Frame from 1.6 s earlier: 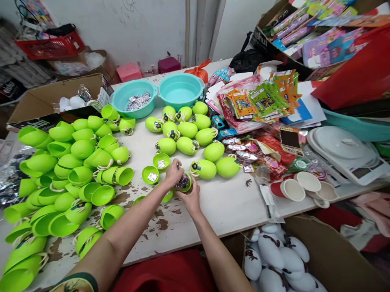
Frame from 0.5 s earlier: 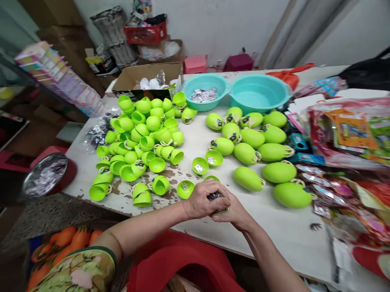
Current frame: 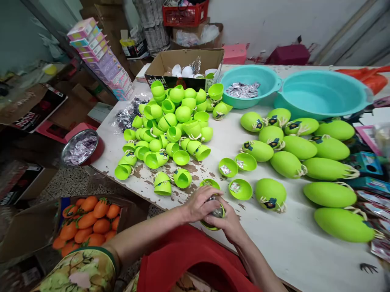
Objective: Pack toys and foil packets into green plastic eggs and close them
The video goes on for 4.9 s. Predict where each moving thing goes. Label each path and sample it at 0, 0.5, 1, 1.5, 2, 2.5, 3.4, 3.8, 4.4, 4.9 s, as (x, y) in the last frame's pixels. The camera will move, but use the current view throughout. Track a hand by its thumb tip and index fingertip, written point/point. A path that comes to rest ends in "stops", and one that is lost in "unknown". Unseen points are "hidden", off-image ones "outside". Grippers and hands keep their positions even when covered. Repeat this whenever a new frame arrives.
dark toy in clear wrapper: (215, 210) (169, 201) (176, 207) (191, 216) hidden hidden hidden hidden hidden hidden
green egg bottom half: (213, 221) (165, 210) (168, 215) (184, 229) (205, 224) (221, 221) (222, 224) (199, 220) (238, 217) (265, 218)
green egg top half with sticker and cord: (163, 187) (162, 187) (164, 194) (179, 201) (196, 204) (200, 207) (199, 206) (186, 203) (213, 202) (234, 197)
green egg top half with sticker and cord: (161, 179) (161, 180) (153, 180) (155, 184) stops
left hand: (217, 200)/(221, 194) (165, 180)/(158, 176) (157, 185)/(148, 175) (175, 208)/(183, 191) (201, 212)/(203, 194) (202, 218)/(207, 196) (207, 211)/(205, 190) (191, 205)/(195, 187) (225, 190)/(220, 188) (256, 196)/(245, 180)
right hand: (204, 217)/(206, 199) (171, 201)/(167, 199) (176, 211)/(171, 205) (192, 224)/(186, 208) (196, 223)/(195, 201) (213, 220)/(206, 194) (202, 231)/(215, 194) (185, 227)/(202, 188) (220, 214)/(233, 189) (271, 206)/(244, 193)

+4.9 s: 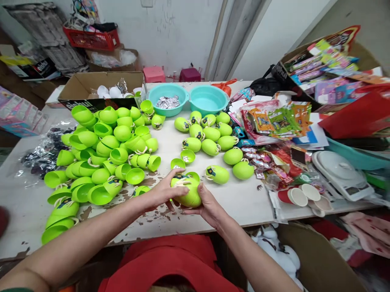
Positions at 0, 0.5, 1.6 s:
green egg bottom half: (194, 194) (196, 183) (227, 122)
green egg top half with sticker and cord: (181, 189) (183, 178) (218, 122)
left hand: (189, 181)/(185, 171) (190, 168)/(186, 168) (171, 193)/(171, 188)
right hand: (199, 183)/(188, 181) (194, 178)/(192, 177) (218, 123)/(231, 119)

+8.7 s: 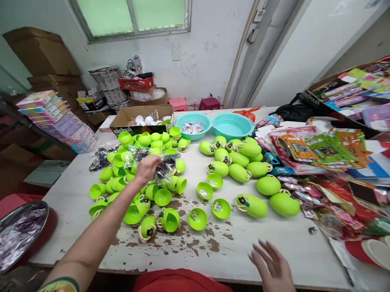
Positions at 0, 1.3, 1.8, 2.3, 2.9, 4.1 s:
bunch of dark toys in clear wrappers: (162, 167) (152, 165) stops
dark toy in clear wrapper: hidden (203, 233) (240, 250) (228, 244) (229, 207) hidden
left hand: (162, 161)/(163, 165) (200, 215)/(196, 220) (243, 245)/(246, 235) (238, 243)/(242, 239) (231, 204)/(232, 203) (225, 233)/(236, 235)
right hand: (251, 242)/(266, 228) (213, 211)/(206, 217) unknown

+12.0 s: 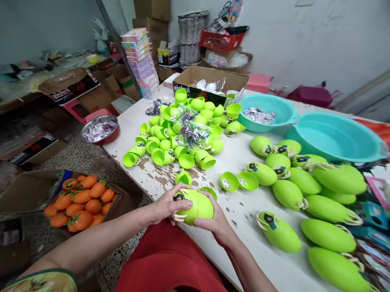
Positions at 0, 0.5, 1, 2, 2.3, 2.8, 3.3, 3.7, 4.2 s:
green egg top half with sticker and cord: (186, 205) (191, 203) (188, 204) (185, 201) (185, 197) (190, 201) (200, 190) (200, 187) (204, 184)
green egg bottom half: (204, 209) (209, 208) (205, 207) (203, 204) (200, 203) (208, 204) (215, 198) (214, 193) (220, 190)
left hand: (192, 201)/(190, 189) (196, 202)/(195, 187) (194, 211)/(196, 190) (190, 208)/(192, 189) (191, 190)/(189, 185) (196, 185)/(193, 189) (209, 182)/(206, 178) (209, 175)/(205, 175) (212, 169)/(208, 174)
right hand: (194, 219)/(196, 192) (198, 224)/(202, 190) (197, 214)/(198, 191) (192, 214)/(195, 188) (197, 196)/(197, 186) (194, 214)/(204, 193) (215, 190)/(208, 190) (217, 181)/(207, 184) (212, 184)/(216, 182)

